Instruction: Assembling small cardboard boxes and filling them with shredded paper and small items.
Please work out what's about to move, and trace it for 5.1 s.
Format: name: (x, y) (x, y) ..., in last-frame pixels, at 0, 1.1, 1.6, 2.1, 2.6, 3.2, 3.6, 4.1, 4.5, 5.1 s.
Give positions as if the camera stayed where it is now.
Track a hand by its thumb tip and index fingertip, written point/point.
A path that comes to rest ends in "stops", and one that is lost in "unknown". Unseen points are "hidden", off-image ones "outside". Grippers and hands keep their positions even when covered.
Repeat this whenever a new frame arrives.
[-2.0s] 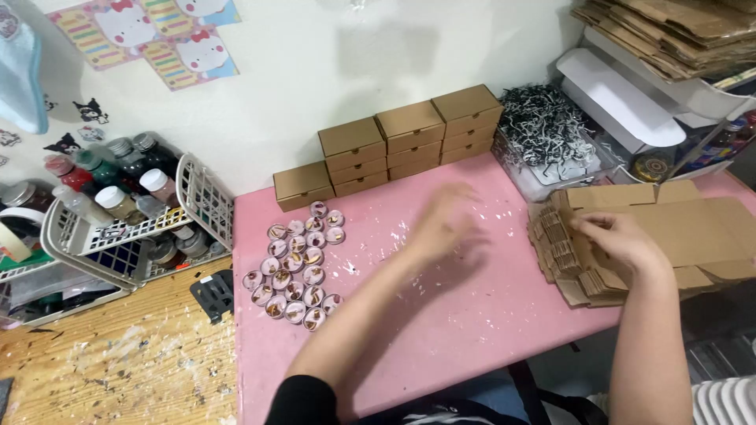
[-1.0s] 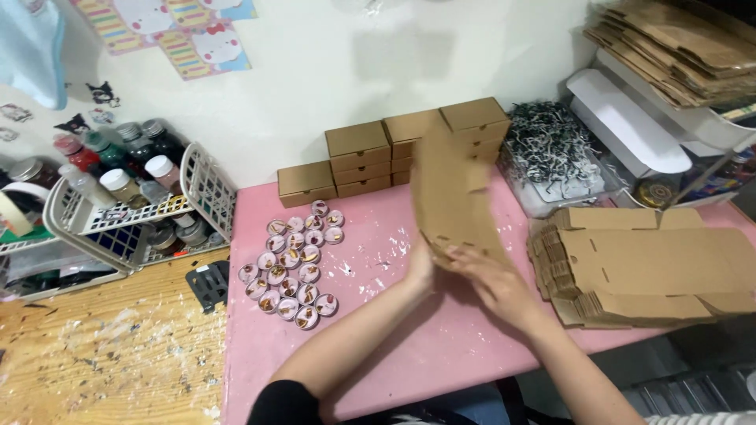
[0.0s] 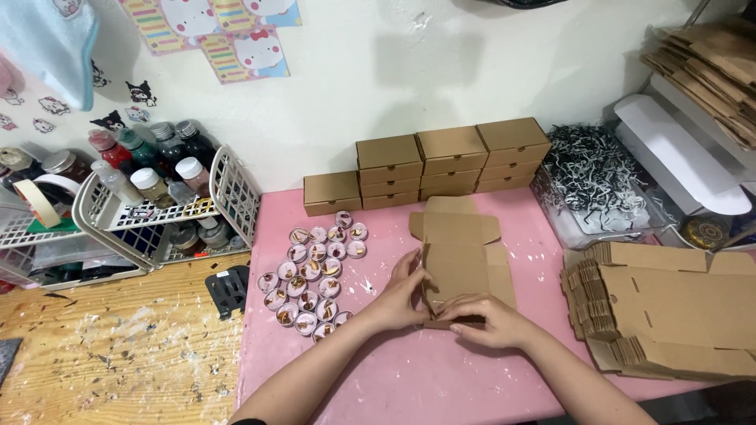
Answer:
brown cardboard mailer box: (461, 262) (454, 278) (454, 276) (454, 267) (453, 268) (459, 262) (465, 258) stops
bunch of black and white shredded paper: hidden hidden hidden hidden hidden hidden hidden (604, 188) (614, 183) (591, 196)
left hand: (431, 316)/(431, 286) (444, 311)/(437, 277) (438, 298)/(431, 264) (441, 313)/(432, 269) (433, 291)/(432, 294) (447, 311)/(440, 293) (451, 305)/(452, 290) (491, 280)/(491, 252) (583, 212)/(583, 160) (590, 210)/(609, 169)
right hand: (454, 330)/(446, 322) (477, 281)/(474, 255) (473, 297)/(471, 261) (476, 284)/(479, 251) (462, 296)/(463, 294) (463, 318)/(472, 306) (594, 195)/(612, 172) (603, 191)/(608, 183) (607, 195)/(614, 182) (585, 208)/(583, 197)

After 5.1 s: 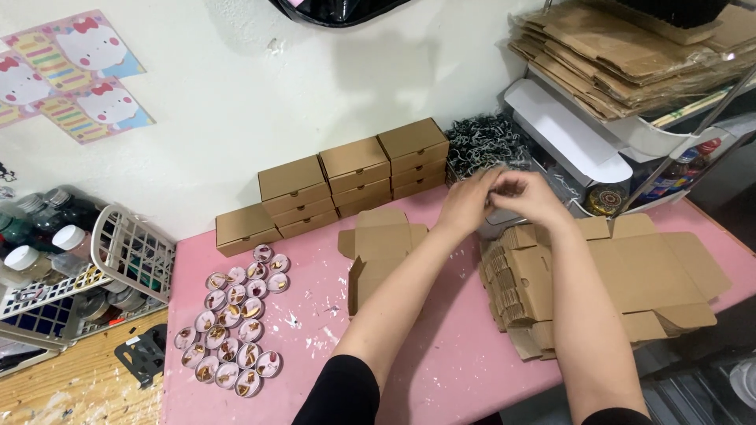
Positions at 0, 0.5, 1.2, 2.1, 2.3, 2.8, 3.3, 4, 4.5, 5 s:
bunch of black and white shredded paper: (494, 191) (474, 189) (358, 251) (377, 285) (373, 289) (374, 301) (374, 303) (391, 300) (396, 298) (385, 303)
left hand: (495, 205)/(501, 163) (466, 180)/(471, 178) (368, 241)/(374, 241) (361, 285)/(365, 265) (354, 283)/(365, 269) (331, 297)/(343, 277) (365, 283)/(373, 277) (388, 303)/(387, 300) (394, 309)/(391, 298) (395, 294)/(388, 277)
right hand: (492, 203)/(490, 192) (496, 201)/(496, 189) (477, 197)/(489, 151) (405, 285)/(402, 268) (408, 284)/(394, 268) (410, 285)/(394, 282) (407, 279)/(395, 276) (477, 229)/(468, 220) (503, 214)/(508, 203) (465, 213)/(468, 206)

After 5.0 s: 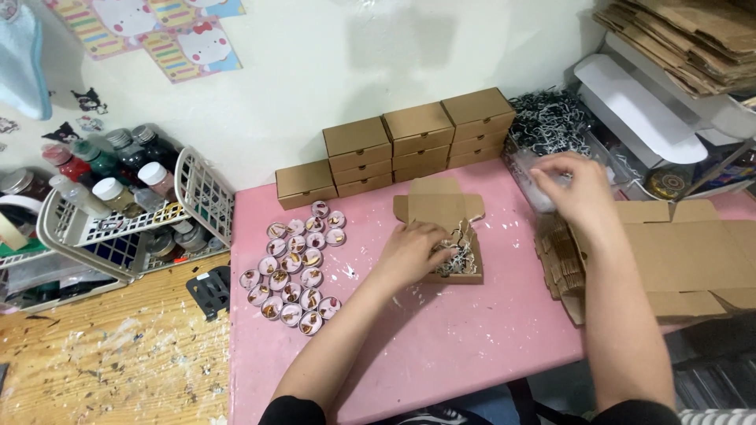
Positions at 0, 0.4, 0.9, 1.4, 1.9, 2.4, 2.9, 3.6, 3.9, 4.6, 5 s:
bunch of black and white shredded paper: (456, 257) (437, 260) stops
small clear plastic bag: (546, 191) (432, 234) (430, 269) (406, 276) (428, 273) (377, 221) (340, 212) (400, 266) (434, 281) (421, 267) (427, 233)
pink tealight candle: (330, 308) (330, 308) (330, 308) (330, 308) (330, 308) (330, 308) (315, 317) (419, 219) (428, 227) (413, 259) (418, 233)
left hand: (456, 254)/(447, 238) (419, 229)/(422, 196) (412, 266)/(410, 250) (409, 249)/(407, 239) (414, 259)/(415, 249) (356, 211)/(353, 209) (327, 206)/(323, 203) (383, 241)/(383, 241) (422, 268)/(423, 264) (423, 246)/(421, 240) (415, 221)/(412, 218)
right hand: (533, 178)/(536, 172) (440, 238)/(436, 232) (425, 269)/(423, 266) (429, 259)/(420, 247) (432, 254)/(428, 244) (402, 282)/(402, 273) (336, 330)/(336, 297) (442, 229)/(436, 201) (454, 239)/(445, 214) (444, 241)/(431, 235) (448, 233)/(443, 221)

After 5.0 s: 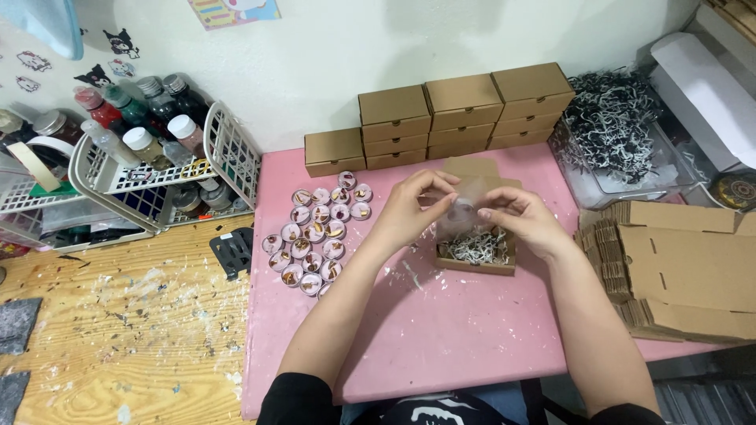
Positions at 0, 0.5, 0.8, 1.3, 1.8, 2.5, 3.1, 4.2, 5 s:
brown cardboard mailer box: (476, 234) (476, 234) (476, 234) (472, 214) (475, 211) (475, 212) (470, 211) (454, 211) (453, 209)
small clear plastic bag: (462, 213) (479, 200) (495, 207) (477, 231) (475, 238) (471, 236) (468, 238) hidden hidden
pink tealight candle: (462, 213) (477, 204) (495, 208) (476, 233) (472, 240) (468, 238) (465, 238) hidden hidden
left hand: (452, 198)/(450, 195) (445, 196)/(440, 173) (437, 202)/(434, 191) (463, 272)/(436, 203) (464, 270)/(445, 207) (462, 265)/(438, 206) (463, 271)/(437, 206) (444, 238)/(410, 192) (430, 216)/(413, 191)
right hand: (485, 215)/(480, 201) (495, 198)/(498, 179) (507, 199)/(508, 181) (483, 224)/(481, 207) (491, 236)/(490, 202) (495, 219)/(496, 208) (492, 205)/(515, 182) (485, 195)/(479, 187) (466, 225)/(469, 195)

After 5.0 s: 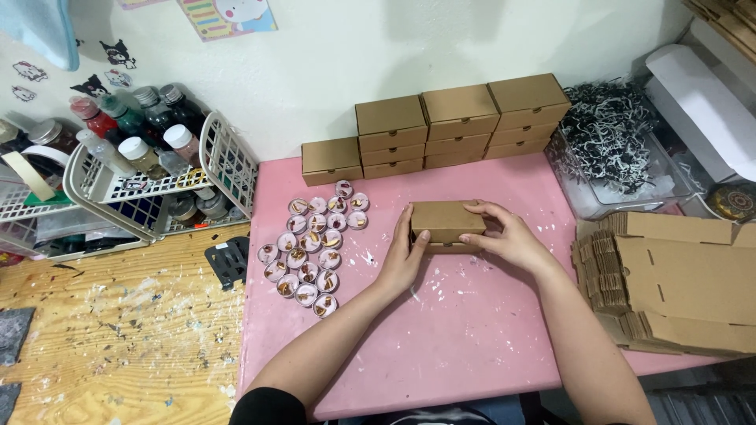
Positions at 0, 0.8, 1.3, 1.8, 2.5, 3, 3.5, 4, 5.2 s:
brown cardboard mailer box: (449, 226) (445, 217) (443, 211) (348, 165) (325, 154) (329, 146) stops
brown cardboard mailer box: (688, 280) (688, 280) (688, 280) (688, 280) (688, 280) (688, 280) (745, 289) (752, 286) (451, 218)
left hand: (426, 231)/(409, 205) (422, 233)/(404, 199) (424, 230)/(397, 197) (360, 196)/(315, 149) (324, 171)/(292, 142) (342, 151)/(296, 125) (543, 264)/(551, 250) (622, 309)/(622, 282) (430, 273)/(419, 248)
right hand: (462, 240)/(466, 209) (467, 224)/(479, 193) (476, 208)/(475, 192) (471, 184)/(478, 151) (447, 157)/(455, 113) (458, 156)/(470, 107) (617, 226)/(646, 237) (638, 241)/(641, 234) (449, 300)/(440, 285)

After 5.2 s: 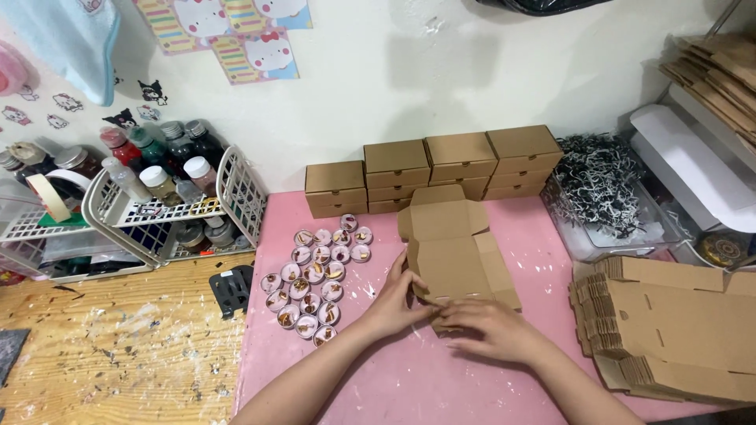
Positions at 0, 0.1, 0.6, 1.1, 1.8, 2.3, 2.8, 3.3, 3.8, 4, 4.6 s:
brown cardboard mailer box: (455, 257) (454, 261) (457, 273) (457, 282) (457, 274) (455, 270) (457, 263) (458, 266) (457, 250) stops
flat brown cardboard box blank: (688, 321) (688, 321) (688, 321) (688, 321) (688, 321) (688, 321) (688, 321) (688, 321) (741, 314) outside outside
left hand: (432, 311)/(422, 285) (436, 307)/(419, 289) (438, 306)/(423, 287) (447, 337)/(439, 275) (442, 305)/(438, 274) (441, 319)/(429, 308) (444, 318)/(439, 290) (440, 315)/(442, 287) (523, 290)/(530, 258) (583, 245)/(589, 202) (597, 227)/(606, 191)
right hand: (451, 340)/(443, 323) (467, 309)/(461, 301) (488, 305)/(495, 251) (469, 287)/(480, 255) (486, 280)/(474, 257) (457, 324)/(469, 319) (466, 294)/(467, 274) (596, 229)/(621, 208) (628, 197)/(632, 195) (630, 199)/(632, 194) (602, 231)/(615, 209)

